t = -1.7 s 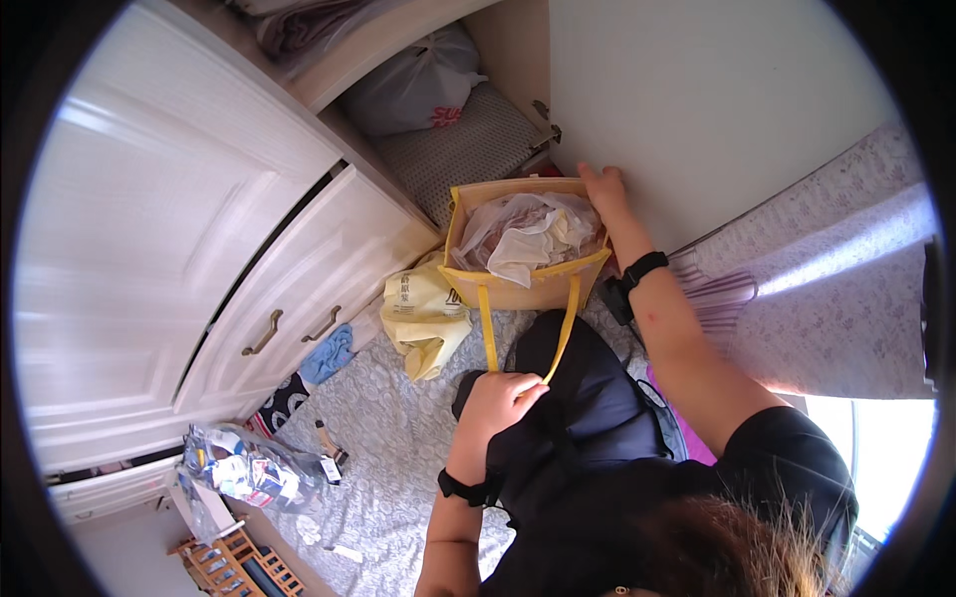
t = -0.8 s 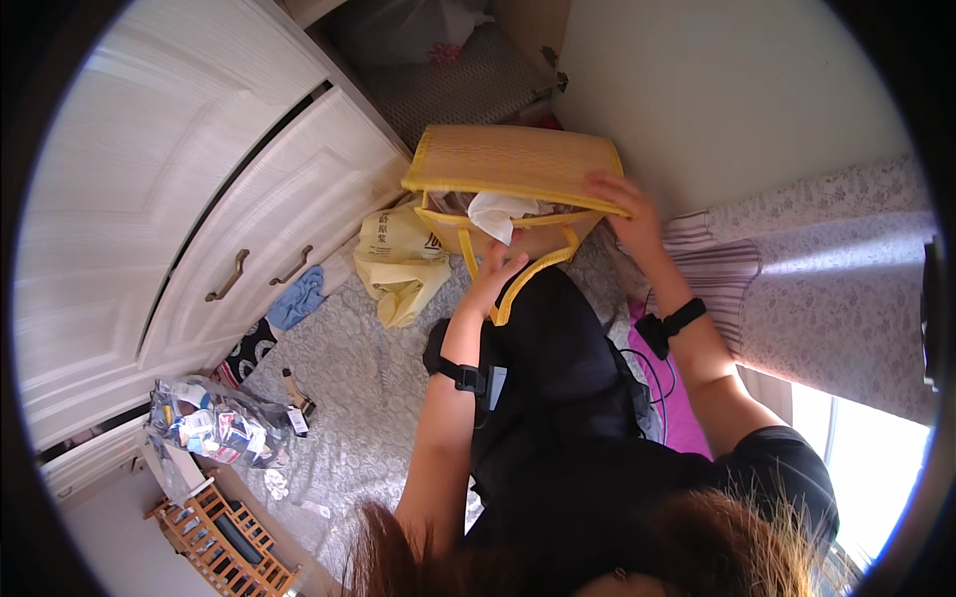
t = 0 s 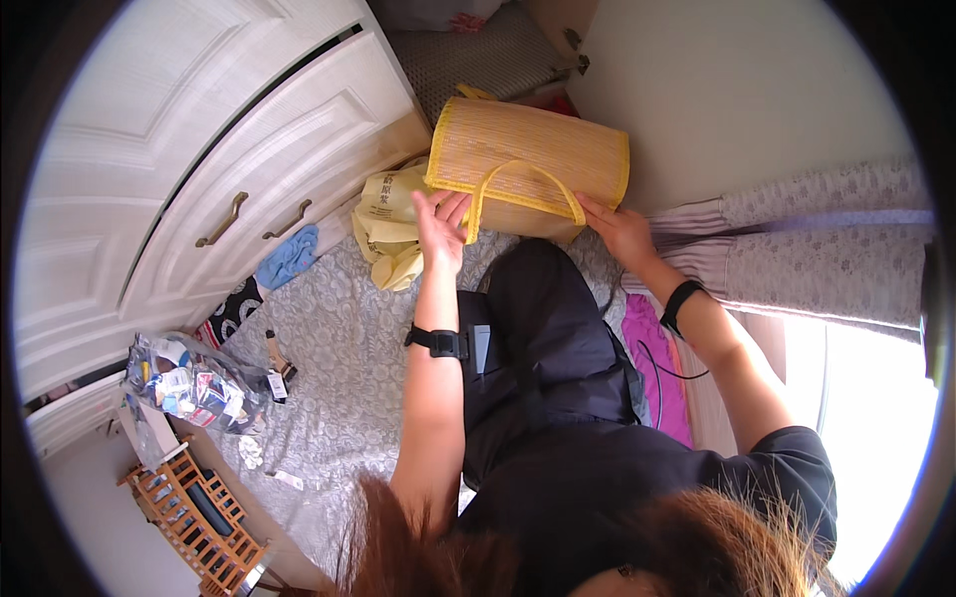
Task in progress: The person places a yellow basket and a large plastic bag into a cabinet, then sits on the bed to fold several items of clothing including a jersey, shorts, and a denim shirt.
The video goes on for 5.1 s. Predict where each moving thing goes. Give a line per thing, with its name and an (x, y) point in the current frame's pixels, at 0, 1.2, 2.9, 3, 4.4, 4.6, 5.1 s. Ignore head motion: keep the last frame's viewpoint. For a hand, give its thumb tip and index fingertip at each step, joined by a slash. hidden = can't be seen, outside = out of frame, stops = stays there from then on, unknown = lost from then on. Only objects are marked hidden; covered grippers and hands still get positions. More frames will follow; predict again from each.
yellow woven basket with lid: (526, 167) (519, 159) outside outside outside outside (506, 5)
left hand: (432, 200)/(446, 193) (436, 181)/(422, 184) (443, 9)/outside (443, 8)/outside (470, 54)/(433, 18) (463, 57)/(422, 31) (498, 73)/(456, 41)
right hand: (593, 232)/(575, 218) (582, 192)/(586, 199) (483, 36)/(511, 45) (474, 32)/(506, 43) outside/(562, 3) outside/(558, 1) (524, 79)/(557, 54)

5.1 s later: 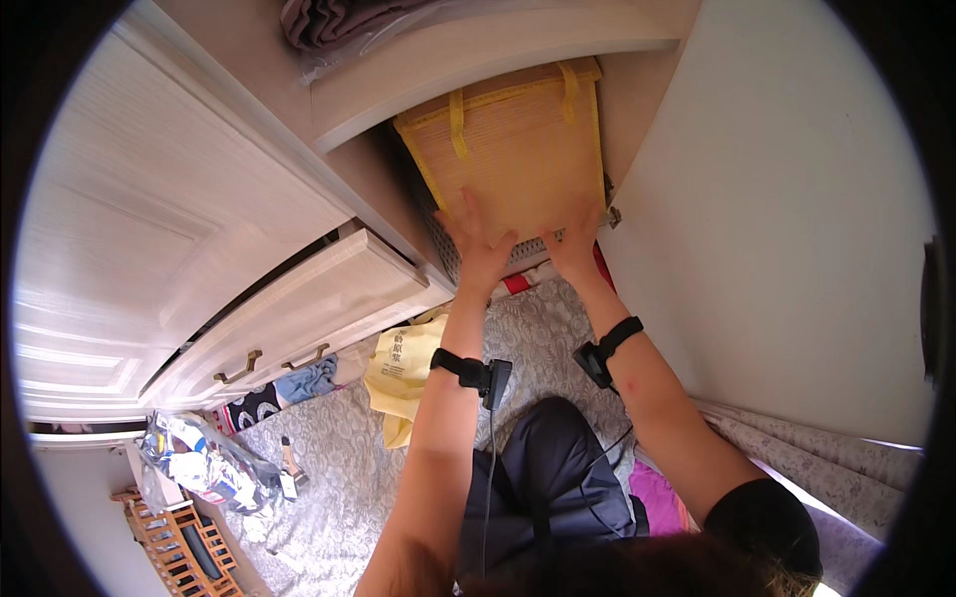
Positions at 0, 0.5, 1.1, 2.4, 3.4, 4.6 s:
yellow woven basket with lid: (511, 157) (499, 188) stops
large clear plastic bag of socks: (209, 466) (209, 466) (209, 466) (355, 576) (448, 459) hidden
left hand: (504, 244)/(456, 203) (436, 397)/(433, 375) (173, 491)/(163, 484) outside (379, 466)/(391, 451) unknown
right hand: (537, 239)/(574, 204) (549, 353)/(556, 333) (376, 489)/(381, 470) outside/(521, 553) (416, 504)/(405, 488) unknown

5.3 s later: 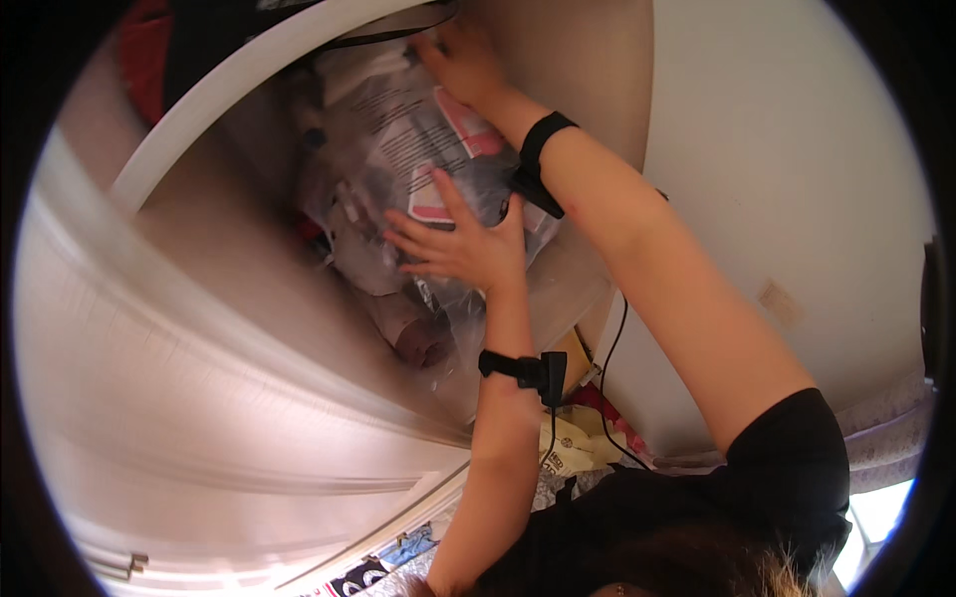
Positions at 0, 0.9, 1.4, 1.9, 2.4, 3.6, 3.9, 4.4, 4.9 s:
large clear plastic bag of socks: (418, 157) (507, 254) (514, 332) (516, 214) (551, 193) (453, 217) (434, 206) (477, 192) (540, 285)
left hand: (517, 222)/(439, 196) (582, 342)/(543, 304) (557, 385)/(483, 377) (583, 357)/(520, 350) (485, 293)/(458, 295) (501, 335)/(445, 329) (566, 307)/(507, 313) (561, 295)/(507, 283) (572, 324)/(516, 299)
right hand: (410, 73)/(424, 39) (578, 335)/(601, 286) (577, 336)/(635, 284) (592, 295)/(635, 236) (627, 255)/(641, 212) (526, 281)/(542, 217) (545, 219)/(520, 208) (578, 336)/(599, 299) (651, 422)/(649, 401)

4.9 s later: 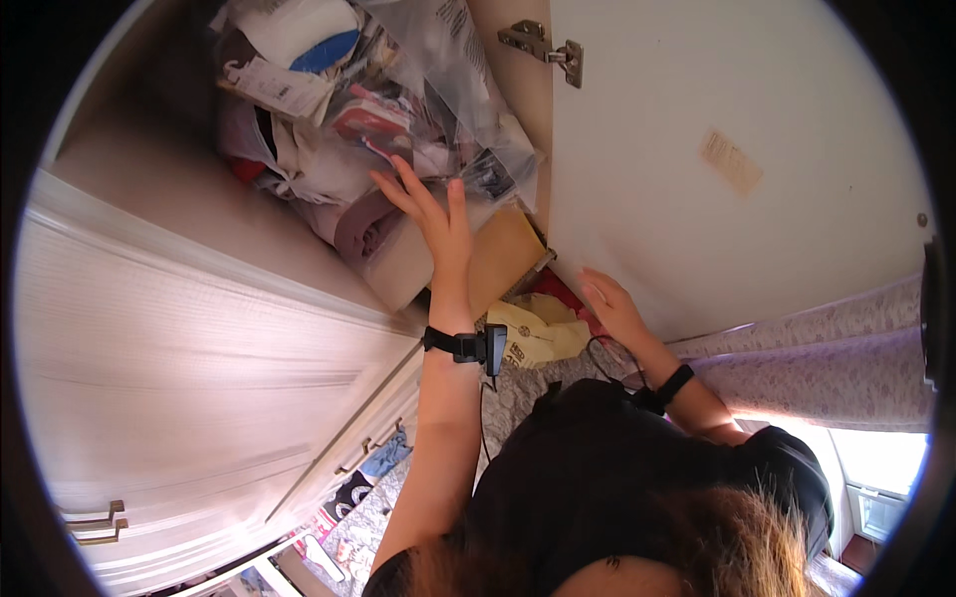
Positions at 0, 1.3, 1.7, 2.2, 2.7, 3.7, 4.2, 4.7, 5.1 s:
pale yellow printed tote bag: (538, 334) (550, 335) (552, 356) (460, 353) (488, 385) (413, 489) (417, 585) outside outside
left hand: (450, 192)/(388, 170) (463, 382)/(453, 349) (501, 368)/(496, 339) (518, 436)/(526, 404) (396, 431)/(390, 404) (346, 594)/(329, 579) outside outside outside
right hand: (579, 308)/(580, 283) (596, 328)/(583, 326) (541, 432)/(534, 431) (496, 358)/(484, 345) (530, 297)/(536, 329) (516, 371)/(525, 370) (497, 376)/(504, 371) (399, 436)/(403, 431) (369, 481)/(372, 475)

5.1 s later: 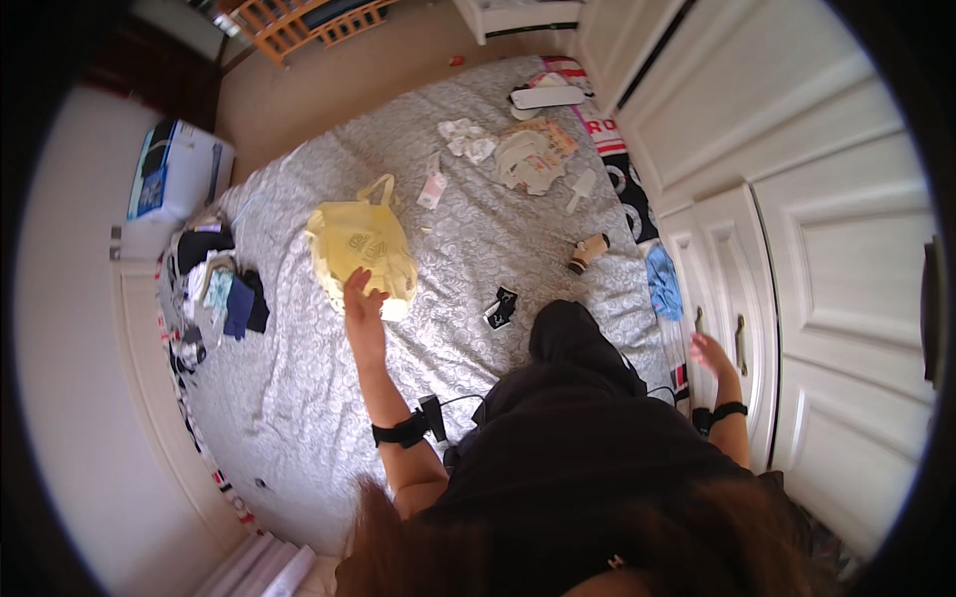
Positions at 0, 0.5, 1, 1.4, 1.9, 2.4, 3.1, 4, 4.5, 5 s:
pale yellow printed tote bag: (361, 254) (349, 299) (287, 377) (302, 432) (306, 423) stops
gray floral bedspread: (426, 321) (426, 321) (426, 321) (426, 321) (426, 321) (426, 321) (426, 321) (422, 517) (395, 520) (388, 485)
left hand: (367, 311)/(357, 289) (309, 355)/(280, 353) (182, 413)/(163, 416) (249, 351)/(239, 363) (278, 330)/(261, 356) (326, 373)/(325, 414) (438, 511)/(436, 512) outside (515, 570)/(514, 570) (516, 566)/(514, 567)
right hand: (685, 349)/(681, 347) (558, 175)/(553, 177) (395, 206)/(401, 214) (281, 254)/(278, 235) (287, 260)/(279, 226) (302, 264)/(287, 241) (433, 358)/(424, 340) (540, 571)/(514, 568) (546, 551)/(528, 555) (438, 546)/(428, 543)

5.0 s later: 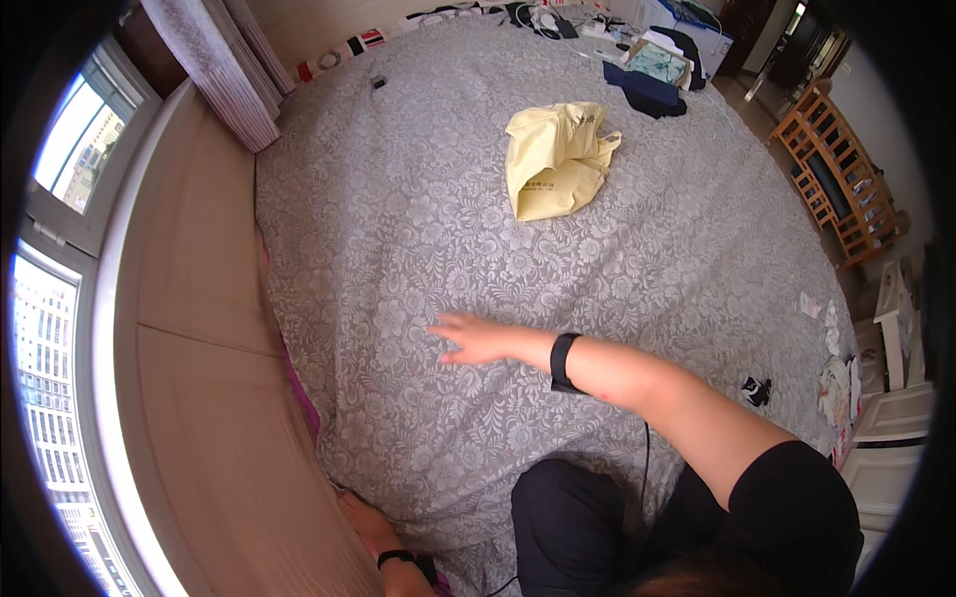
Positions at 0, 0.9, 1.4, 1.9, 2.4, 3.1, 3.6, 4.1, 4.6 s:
gray floral bedspread: (515, 269) (477, 257) stops
left hand: (351, 518)/(345, 512) (332, 219)/(311, 213) (321, 240)/(304, 244) (283, 173)/(271, 175) (254, 111)/(250, 111) (362, 79)/(361, 74) (462, 68)/(463, 60) (504, 83)/(487, 66) (500, 81)/(482, 61)
right hand: (430, 367)/(420, 343) (496, 181)/(492, 160) (414, 87)/(427, 74) (408, 81)/(417, 69) (412, 84)/(422, 71) (405, 96)/(417, 84) (403, 97)/(405, 91) (589, 71)/(581, 62) (626, 81)/(622, 72)

